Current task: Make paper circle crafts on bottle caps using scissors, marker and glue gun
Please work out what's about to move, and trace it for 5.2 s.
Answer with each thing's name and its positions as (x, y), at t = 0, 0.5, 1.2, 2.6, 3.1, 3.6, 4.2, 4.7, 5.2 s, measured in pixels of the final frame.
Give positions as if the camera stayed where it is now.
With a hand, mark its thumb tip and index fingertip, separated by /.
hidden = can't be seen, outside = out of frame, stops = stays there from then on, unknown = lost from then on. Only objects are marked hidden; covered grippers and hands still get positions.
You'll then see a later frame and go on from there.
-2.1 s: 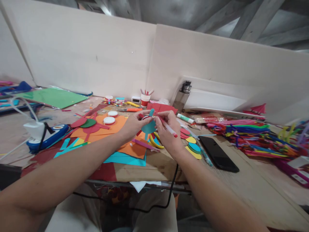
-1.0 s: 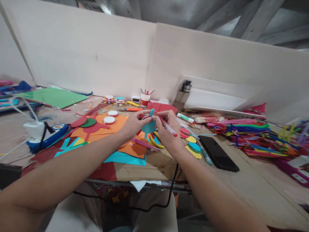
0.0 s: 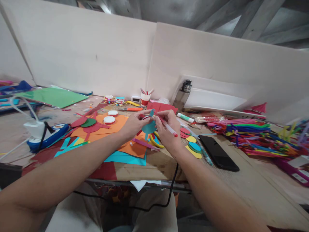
teal paper circle bottle-cap craft: (149, 126) (149, 126) (149, 125) (148, 123) (147, 121) (155, 115) (142, 107) (142, 108) (142, 115)
white pen with red end: (168, 128) (168, 128) (169, 128) (170, 127) (163, 125) (173, 121) (179, 135) (183, 144) hidden
left hand: (155, 118)/(156, 111) (156, 119)/(156, 111) (157, 118)/(156, 111) (154, 116)/(154, 110) (151, 113)/(149, 108) (153, 113)/(153, 115) (141, 105)/(138, 107) (141, 107)/(137, 108) (142, 112)/(137, 114)
right hand: (155, 117)/(158, 116) (155, 117)/(157, 116) (156, 117)/(158, 116) (157, 116)/(159, 116) (152, 120)/(155, 116) (164, 112)/(163, 111) (167, 125)/(161, 124) (186, 137)/(181, 137) (146, 147)/(146, 147)

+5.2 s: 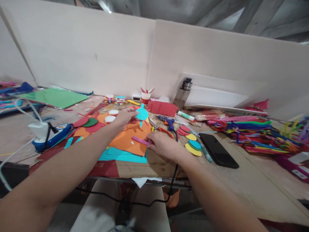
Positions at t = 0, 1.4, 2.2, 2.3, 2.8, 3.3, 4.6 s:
teal paper circle bottle-cap craft: (142, 114) (140, 129) (140, 129) (140, 129) (140, 126) (147, 114) (148, 112)
pink marker: (144, 142) (150, 114) (148, 119) (147, 120) (146, 123) (161, 114) (164, 114)
left hand: (142, 112)/(137, 113) (151, 115)/(146, 123) (154, 124)/(145, 125) (151, 117)/(144, 123) (136, 125)/(131, 126) (145, 114)/(138, 114) (145, 109)/(149, 111)
right hand: (147, 146)/(147, 146) (181, 106)/(179, 113) (150, 123)/(146, 120) (152, 121)/(150, 118) (148, 122)/(146, 124) (153, 115)/(158, 110) (158, 110)/(159, 111)

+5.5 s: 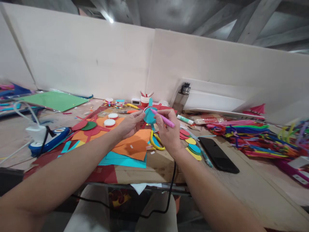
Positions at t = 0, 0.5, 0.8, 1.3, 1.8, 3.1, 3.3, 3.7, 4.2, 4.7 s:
pink marker: (163, 119) (163, 118) (163, 119) (163, 119) (163, 119) (160, 122) stops
left hand: (147, 112)/(151, 114) (146, 112)/(151, 116) (147, 112)/(151, 115) (147, 112)/(151, 116) (147, 112)/(152, 115) (146, 113)/(149, 117) (147, 113)/(148, 117) (146, 111)/(147, 115) (145, 110)/(146, 114) (143, 107)/(144, 112)
right hand: (156, 115)/(158, 114) (156, 115)/(157, 114) (156, 115)/(158, 114) (157, 115)/(158, 115) (156, 116)/(157, 115) (152, 118)/(153, 119) stops

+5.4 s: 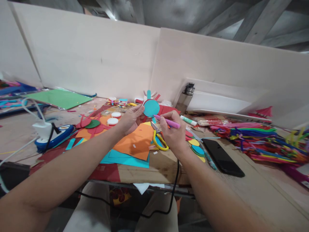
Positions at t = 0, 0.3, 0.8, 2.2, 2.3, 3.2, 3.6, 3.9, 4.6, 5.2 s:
teal paper circle bottle-cap craft: (151, 108) (151, 108) (151, 108) (155, 113) stops
pink marker: (168, 122) (169, 121) (171, 119) (174, 119) (173, 119) (168, 122) (167, 122) (167, 122) (170, 121) (171, 120)
left hand: (146, 106)/(149, 109) (146, 106)/(149, 108) (146, 106)/(150, 107) (151, 110)/(154, 111) (151, 110)/(155, 112) (151, 113)/(153, 115) (152, 114)/(154, 115) (153, 113)/(153, 116) (152, 113)/(153, 114) (151, 113)/(153, 113)
right hand: (161, 116)/(162, 121) (162, 115)/(163, 120) (165, 114)/(166, 119) (167, 114)/(168, 115) (166, 115)/(166, 115) (161, 119)/(161, 116) (159, 119)/(160, 117) (160, 118)/(161, 117) (162, 117)/(163, 116) (164, 116)/(165, 115)

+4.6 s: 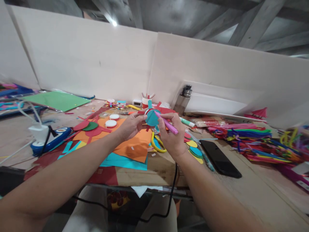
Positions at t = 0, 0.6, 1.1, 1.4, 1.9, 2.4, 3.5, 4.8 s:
pink marker: (167, 123) (168, 122) (170, 122) (170, 121) (168, 123) (163, 125) (159, 127) (159, 127)
right hand: (160, 119)/(160, 118) (162, 118)/(162, 117) (163, 117)/(163, 116) (164, 117)/(164, 116) (160, 119)/(161, 117) (156, 122)/(157, 119) (153, 123)/(154, 123) (153, 124)/(154, 124)

